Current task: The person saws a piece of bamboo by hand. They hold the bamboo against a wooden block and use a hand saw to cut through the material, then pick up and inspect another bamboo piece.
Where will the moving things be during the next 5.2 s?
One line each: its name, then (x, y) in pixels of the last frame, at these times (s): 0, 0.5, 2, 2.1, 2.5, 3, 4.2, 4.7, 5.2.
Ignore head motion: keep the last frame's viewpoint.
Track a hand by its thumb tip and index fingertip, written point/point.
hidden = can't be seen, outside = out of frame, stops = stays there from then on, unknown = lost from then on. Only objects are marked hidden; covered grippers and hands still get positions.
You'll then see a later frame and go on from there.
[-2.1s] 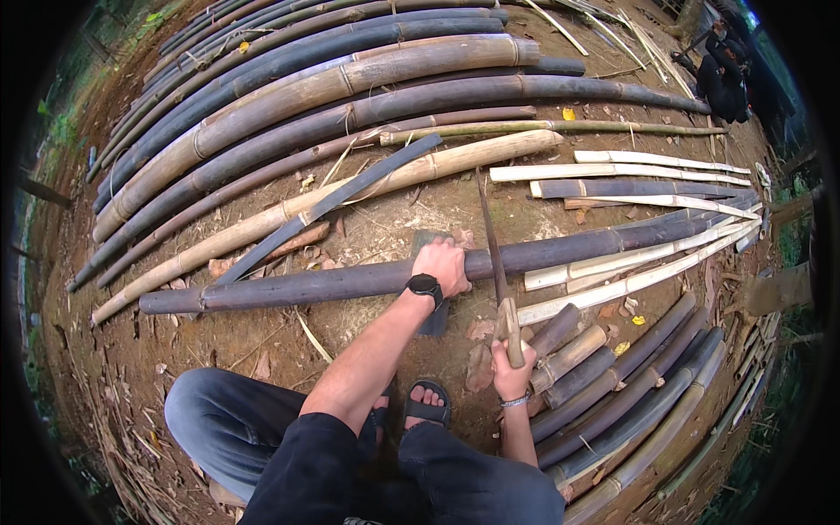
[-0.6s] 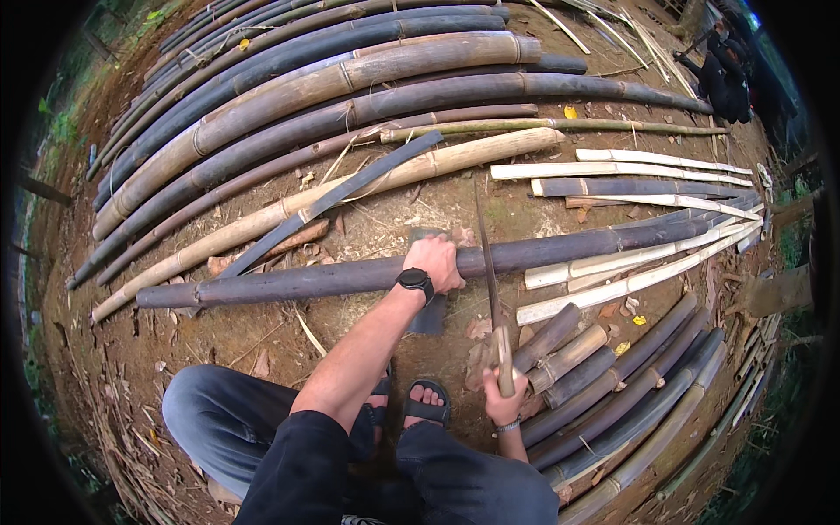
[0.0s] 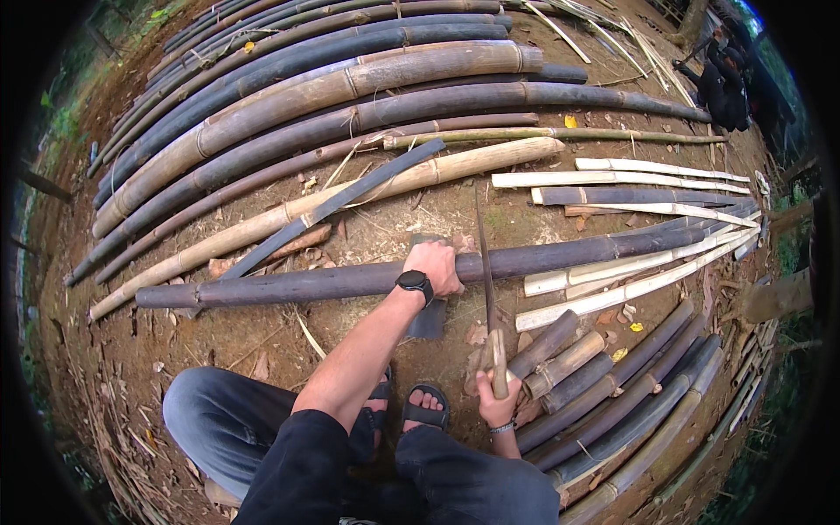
hand saw with wooden handle: (490, 299) (488, 297) (496, 314) (498, 317) (493, 278) (500, 319) (492, 332) (487, 308) (493, 312)
right hand: (480, 366)/(487, 379) (483, 366)/(487, 380) (489, 384)/(494, 391) (489, 372)/(494, 380) (488, 352)/(494, 366) (489, 378)/(496, 392) (483, 374)/(489, 384) (480, 358)/(484, 368) (479, 369)/(486, 381)

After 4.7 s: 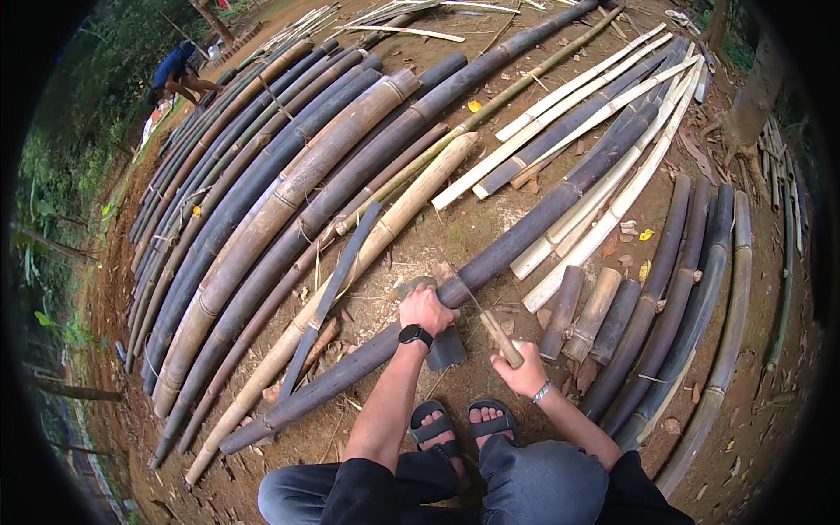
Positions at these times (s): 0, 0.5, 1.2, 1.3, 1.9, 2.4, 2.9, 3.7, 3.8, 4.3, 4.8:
hand saw with wooden handle: (482, 314) (488, 314) (492, 312) (493, 321) (479, 293) (476, 291) (476, 296) (490, 318) (487, 314) (490, 319) (488, 321)
left hand: (454, 313)/(434, 297) (455, 312)/(433, 297) (455, 301)/(431, 292) (452, 306)/(430, 296) (452, 305)/(429, 297) (457, 312)/(427, 283) (438, 323)/(418, 305) (453, 321)/(423, 299) (455, 321)/(424, 296) (457, 316)/(439, 298) (454, 313)/(438, 296)
right hand: (499, 358)/(508, 363) (502, 368)/(515, 374) (518, 367)/(531, 375) (517, 382)/(531, 389) (504, 354)/(517, 363) (501, 346)/(515, 355) (495, 343)/(507, 351) (508, 373)/(524, 379) (507, 370)/(522, 375) (504, 371)/(514, 373) (508, 369)/(522, 378)

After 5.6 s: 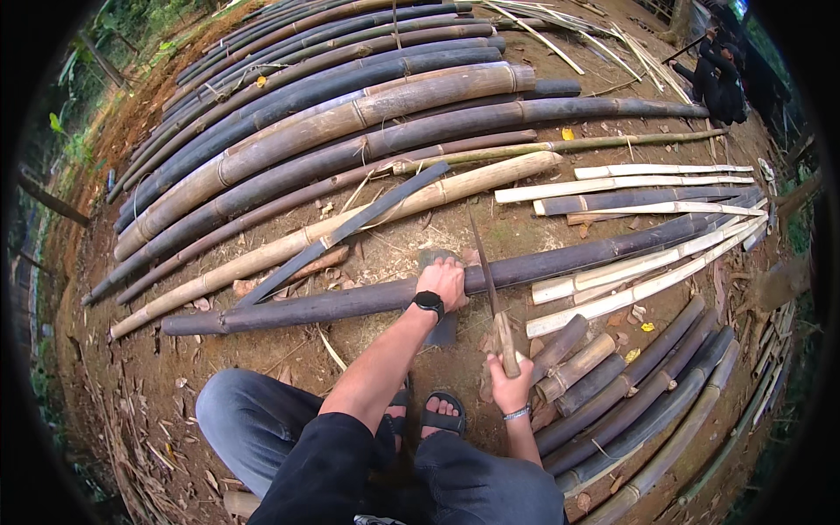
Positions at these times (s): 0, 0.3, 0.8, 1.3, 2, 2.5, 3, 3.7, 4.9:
hand saw with wooden handle: (493, 297) (500, 303) (507, 317) (499, 315) (506, 326) (498, 310) (503, 291) (497, 305) (494, 309)
right hand: (490, 363)/(497, 377) (505, 370)/(511, 383) (505, 377)/(511, 391) (495, 376)/(500, 388) (498, 384)/(504, 398) (496, 369)/(504, 385) (501, 363)/(507, 378) (496, 365)/(503, 379) (491, 366)/(498, 380)

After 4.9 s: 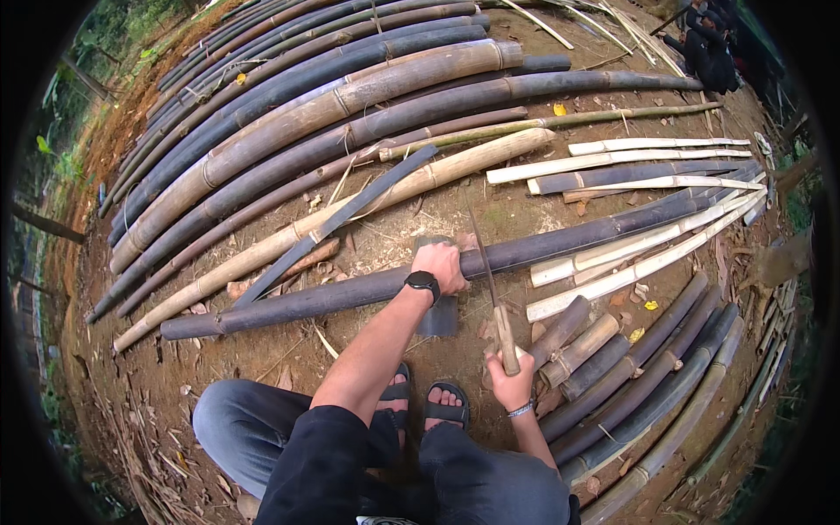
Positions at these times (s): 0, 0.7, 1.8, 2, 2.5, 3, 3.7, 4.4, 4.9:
hand saw with wooden handle: (495, 294) (503, 325) (495, 301) (500, 281) (508, 310) (510, 300) (586, 338) (589, 361) (585, 424)
long dark purple bamboo pole: (474, 262) (477, 262) (475, 263) (480, 264) (484, 261) (480, 260) (479, 264) (519, 264) (503, 261)
left hand: (465, 281)/(449, 265) (467, 281)/(451, 267) (467, 283)/(450, 267) (471, 282)/(453, 265) (471, 281)/(452, 265) (470, 280)/(450, 263) (479, 290)/(464, 239) (451, 281)/(454, 235) (347, 303)/(357, 262)
right hand: (494, 355)/(502, 368) (497, 377)/(505, 389) (494, 361)/(503, 374) (499, 355)/(507, 370) (500, 370)/(508, 385) (506, 368)/(515, 382) (553, 402)/(556, 415) (540, 422)/(542, 431) (540, 444)/(537, 446)

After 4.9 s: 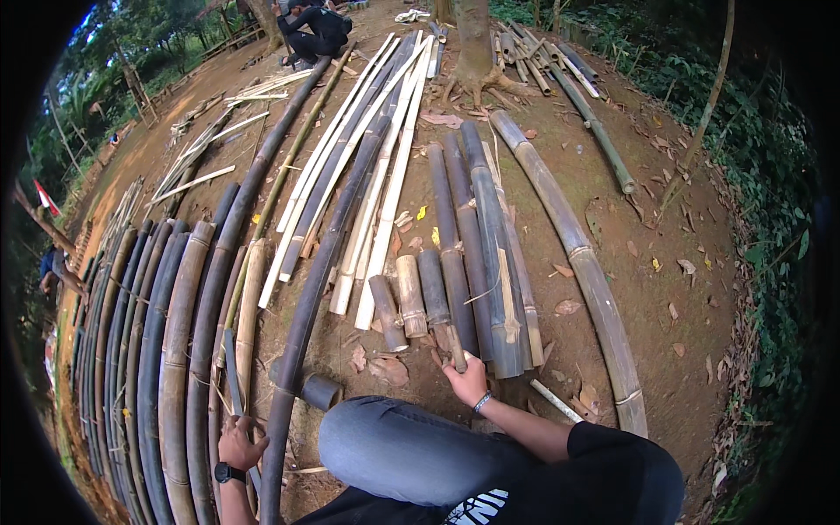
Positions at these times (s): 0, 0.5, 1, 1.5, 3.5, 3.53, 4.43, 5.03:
hand saw with wooden handle: (449, 320) (471, 309) (468, 290) (463, 272) (246, 239) (250, 236) (265, 196) (268, 201)
long dark purple bamboo pole: (298, 335) (298, 335) (294, 339) (299, 334) (268, 355) stops
left hand: (266, 442)/(247, 422) (264, 441)/(246, 426) (278, 450)/(263, 436) (296, 449)/(283, 437) (310, 447)/(298, 439) stops
right hand: (446, 365)/(453, 366) (461, 355)/(468, 357) (459, 343)/(467, 348) (453, 325)/(459, 327) (292, 346)/(294, 325) (294, 347)/(296, 325) (308, 359)/(302, 334) (294, 323)/(298, 332)

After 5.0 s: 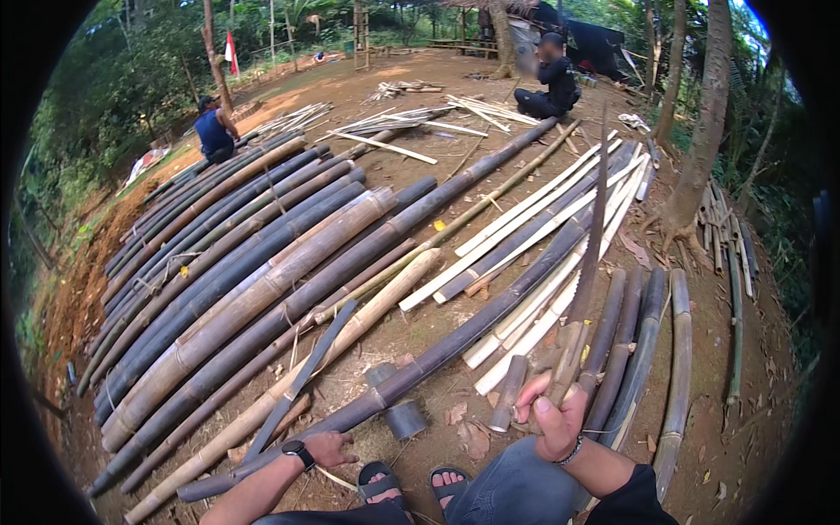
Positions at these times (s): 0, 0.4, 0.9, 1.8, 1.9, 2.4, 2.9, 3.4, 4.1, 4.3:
hand saw with wooden handle: (587, 276) (587, 274) (567, 303) (609, 271) (601, 273) (605, 274) (601, 278) (600, 282) (592, 286) (589, 288)
left hand: (359, 460)/(351, 441) (363, 458)/(353, 440) (361, 458)/(353, 439) (385, 505)/(381, 500) (385, 506)/(382, 500) (395, 507)/(397, 494) stops
right hand: (536, 398)/(523, 402) (521, 404)/(514, 396) (509, 406)/(505, 399) (531, 394)/(523, 389) (524, 392)/(516, 387) (530, 391)/(522, 386) (527, 392)/(520, 386) (533, 387)/(525, 381) (522, 393)/(515, 386) (524, 392)/(516, 386)

